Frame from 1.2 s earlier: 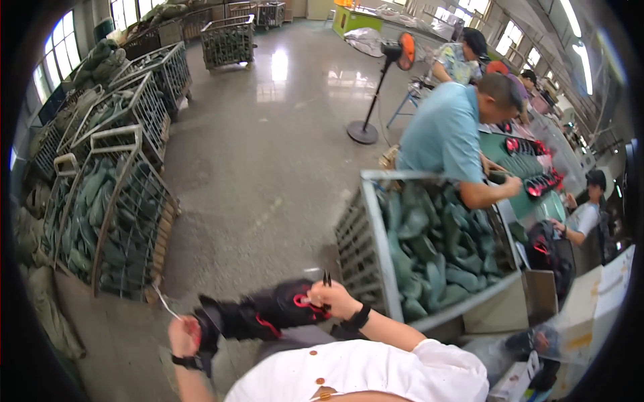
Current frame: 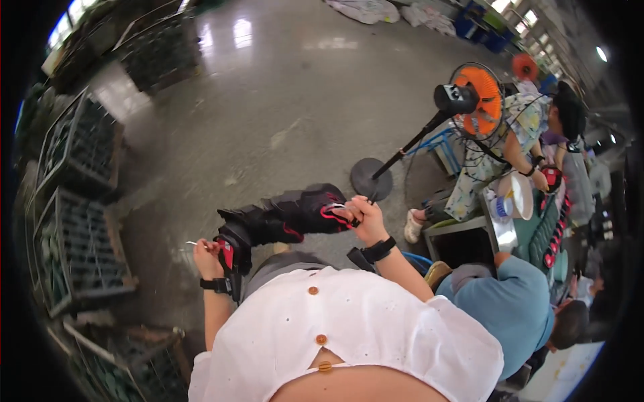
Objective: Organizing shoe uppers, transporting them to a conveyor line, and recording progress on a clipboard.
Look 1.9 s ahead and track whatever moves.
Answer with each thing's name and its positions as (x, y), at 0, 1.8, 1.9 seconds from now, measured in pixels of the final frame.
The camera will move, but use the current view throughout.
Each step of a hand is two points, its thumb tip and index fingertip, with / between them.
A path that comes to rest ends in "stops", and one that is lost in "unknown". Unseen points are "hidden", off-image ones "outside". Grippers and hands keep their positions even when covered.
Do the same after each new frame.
bundle of black and red shoe uppers: (282, 221) (516, 64) (515, 69)
left hand: (200, 240)/(205, 241) (508, 50)/(507, 55) (509, 56)/(507, 61)
right hand: (355, 199)/(364, 211) (513, 77)/(510, 78) (512, 80)/(509, 82)

